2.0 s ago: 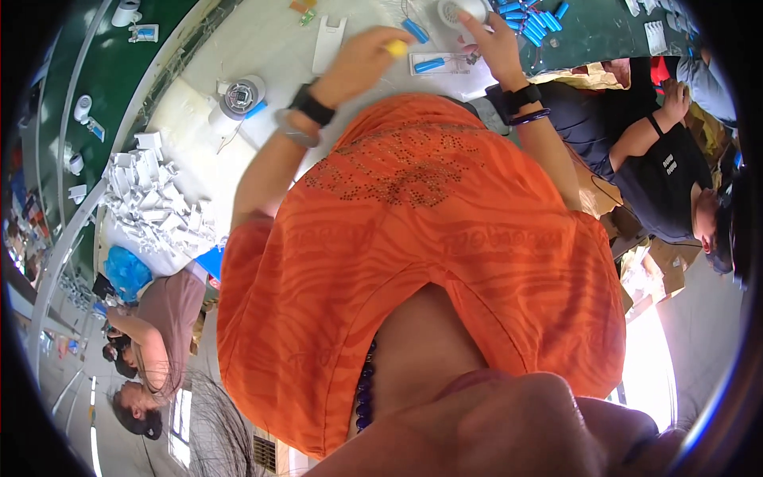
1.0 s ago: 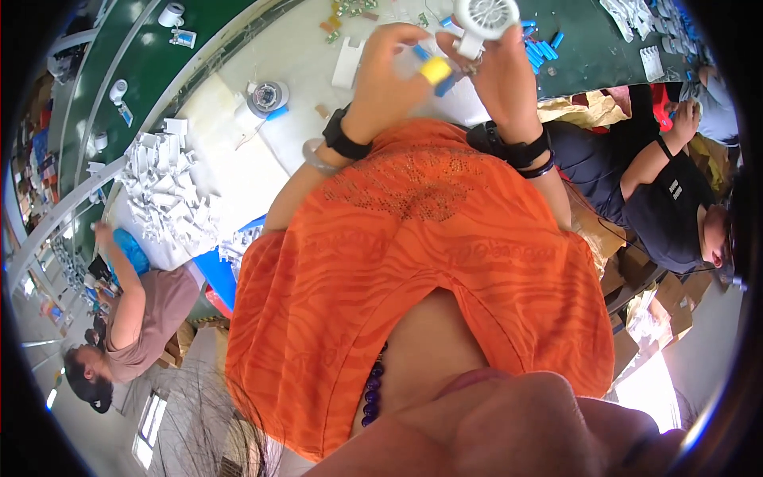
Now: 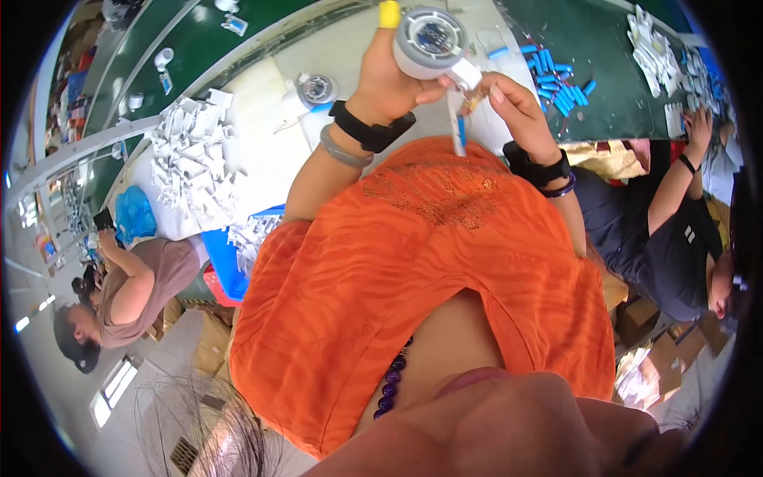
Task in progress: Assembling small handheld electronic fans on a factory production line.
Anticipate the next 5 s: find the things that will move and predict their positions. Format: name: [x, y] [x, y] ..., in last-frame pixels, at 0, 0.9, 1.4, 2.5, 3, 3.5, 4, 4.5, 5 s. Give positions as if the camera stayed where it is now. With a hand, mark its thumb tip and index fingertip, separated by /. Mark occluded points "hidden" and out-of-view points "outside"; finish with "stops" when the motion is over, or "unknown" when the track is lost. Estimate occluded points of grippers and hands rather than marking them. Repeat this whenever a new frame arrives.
white mini fan with wired battery handle: [429, 43] [426, 42] [434, 57] [440, 74] [359, 199] [374, 215] [409, 177] [431, 67] [433, 71]
left hand: [384, 11]/[444, 29] [366, 7]/[434, 18] [396, 8]/[449, 30] [403, 21]/[461, 56] [340, 236]/[396, 158] [404, 214]/[405, 162] [405, 239]/[458, 145] [369, 24]/[445, 39] [383, 31]/[445, 46]
right hand: [486, 96]/[466, 92] [479, 122]/[465, 104] [474, 136]/[458, 119] [466, 150]/[456, 134] [471, 203]/[461, 187] [478, 216]/[471, 202] [484, 198]/[479, 172] [483, 132]/[472, 103] [484, 111]/[477, 65]

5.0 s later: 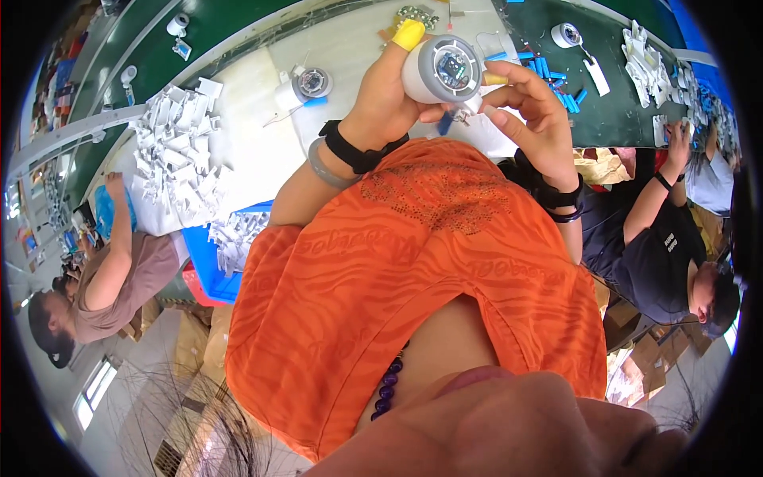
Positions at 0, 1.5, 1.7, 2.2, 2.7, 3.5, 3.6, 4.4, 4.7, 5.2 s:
white mini fan with wired battery handle: [444, 72] [473, 83] [475, 82] [468, 71] [485, 33] outside outside outside outside [539, 3]
left hand: [398, 27]/[457, 48] [477, 40]/[495, 36] [459, 35]/[484, 36] [478, 104]/[473, 41] [472, 86]/[477, 77] [507, 12]/[507, 9] [507, 10]/[508, 8] [510, 16]/[512, 17] [507, 3]/[510, 3] outside/[530, 20]
right hand: [492, 114]/[489, 69] [490, 53]/[463, 48] [493, 51]/[457, 50] [497, 51]/[454, 49] [517, 19]/[495, 12] outside outside outside outside [528, 9]/outside

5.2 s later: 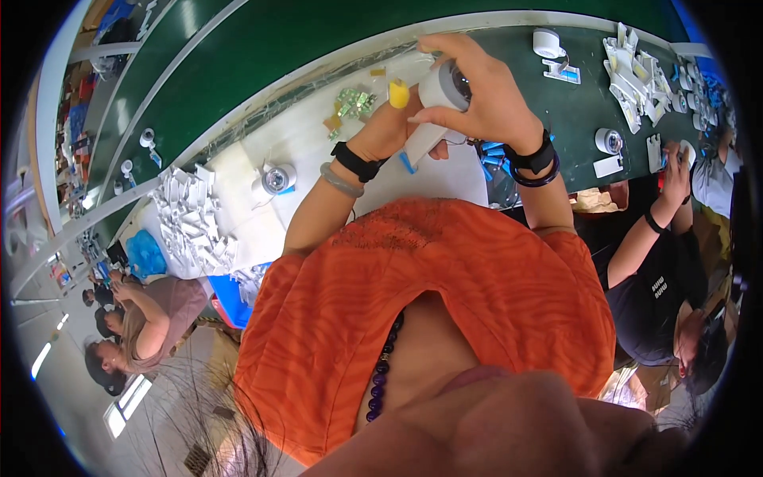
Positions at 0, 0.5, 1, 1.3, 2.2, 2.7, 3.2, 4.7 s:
white mini fan with wired battery handle: [445, 89] [347, 268] [282, 429] [288, 414] [381, 205] [345, 239] [352, 235] [331, 189]
left hand: [404, 81]/[451, 98] [324, 256]/[371, 185] [288, 411]/[284, 406] [301, 382]/[314, 350] [330, 196]/[384, 180] [254, 196]/[342, 145] [351, 216]/[365, 194] [297, 173]/[332, 162]
right hand: [422, 114]/[424, 41] [469, 222]/[461, 127] [402, 195]/[388, 181] [384, 199]/[382, 191] [376, 259]/[373, 176] [350, 273]/[334, 221] [340, 258]/[323, 255] [405, 76]/[417, 69]

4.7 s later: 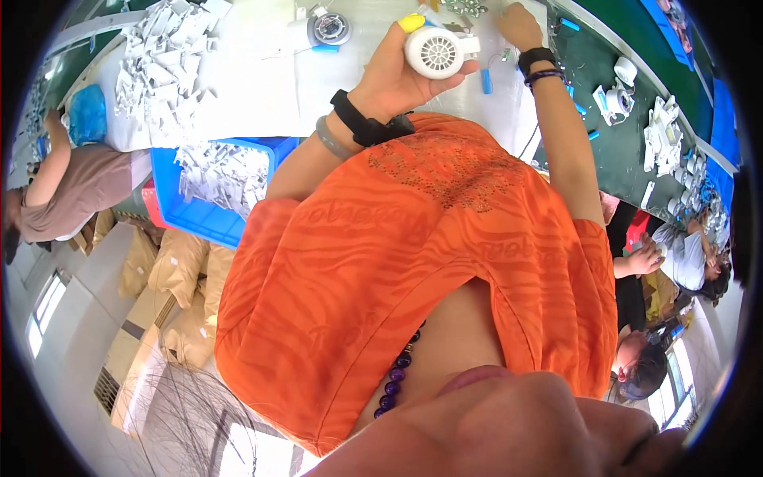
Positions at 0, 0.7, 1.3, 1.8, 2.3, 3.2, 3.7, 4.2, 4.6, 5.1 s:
white mini fan with wired battery handle: [435, 54] [456, 85] [463, 111] [469, 133] [465, 148] [463, 137] [461, 134] [471, 92] [491, 83] [490, 90]
thin metal pick tool: hidden [496, 112] [497, 128] [498, 154] [487, 169] [498, 162] [496, 158] [530, 94] [509, 51] [521, 60]
left hand: [406, 15]/[455, 28] [442, 43]/[471, 60] [464, 68]/[484, 88] [473, 94]/[488, 108] [462, 115]/[468, 123] [466, 99]/[481, 117] [470, 95]/[488, 117] [463, 56]/[488, 72] [471, 44]/[490, 53] outside
right hand: [500, 12]/[509, 14] [527, 132]/[517, 114] [540, 154]/[521, 136] [529, 178]/[530, 171] [514, 190]/[522, 192] [539, 189]/[531, 177] [536, 185]/[530, 172] [525, 128]/[536, 119] [475, 113]/[525, 58] [472, 128]/[524, 64]

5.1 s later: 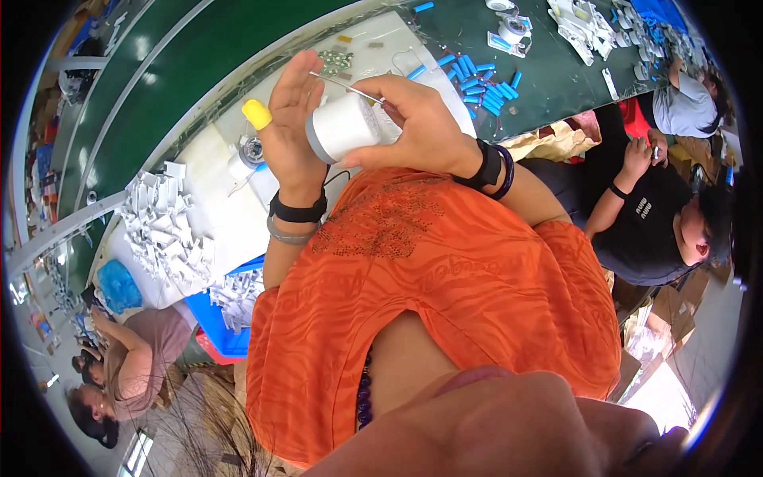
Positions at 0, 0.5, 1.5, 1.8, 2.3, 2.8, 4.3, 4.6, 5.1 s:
white mini fan with wired battery handle: [346, 128] [344, 119] [383, 123] [399, 128] [406, 130] [392, 122] [339, 127] stops
thin metal pick tool: [348, 88] [350, 79] [371, 79] [390, 82] [400, 84] [397, 91] hidden hidden hidden
left hand: [247, 103]/[302, 56] [267, 103]/[314, 54] [319, 92]/[361, 66] [323, 89]/[374, 69] [340, 96]/[382, 79] [349, 91]/[367, 83] [331, 121]/[330, 103] [334, 125]/[335, 110] [337, 126]/[335, 112]
right hand: [354, 164]/[353, 89] [351, 155]/[359, 85] [358, 160]/[382, 90] [369, 162]/[395, 94] [373, 161]/[404, 97] [390, 136]/[402, 105] [652, 162]/[661, 168] [642, 155]/[645, 159] [619, 148]/[624, 147]

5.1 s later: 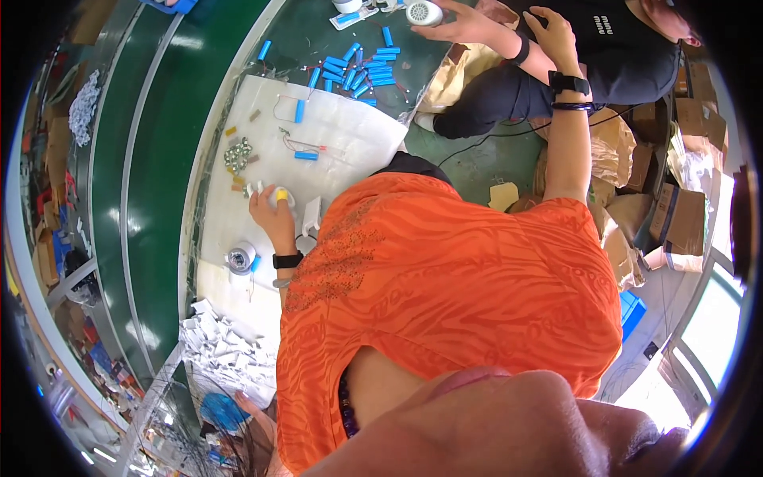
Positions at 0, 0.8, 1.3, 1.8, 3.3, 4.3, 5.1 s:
white mini fan with wired battery handle: [278, 198] [278, 200] [278, 203] [277, 201] [268, 214] stops
white mini fan with wired battery handle: [422, 13] [422, 13] [414, 16] [407, 33] [353, 188] [341, 193] [329, 177]
left hand: [281, 197]/[272, 187] [277, 203]/[268, 193] [282, 208]/[272, 197] [281, 200]/[271, 188] [295, 154]/[311, 141] [299, 165]/[316, 158] [308, 170]/[314, 164]
right hand: [528, 15]/[533, 8] [441, 10]/outside [402, 23]/[402, 14] outside/[394, 16] [333, 127]/[333, 148] [326, 142]/[328, 157] [325, 170]/[313, 151]

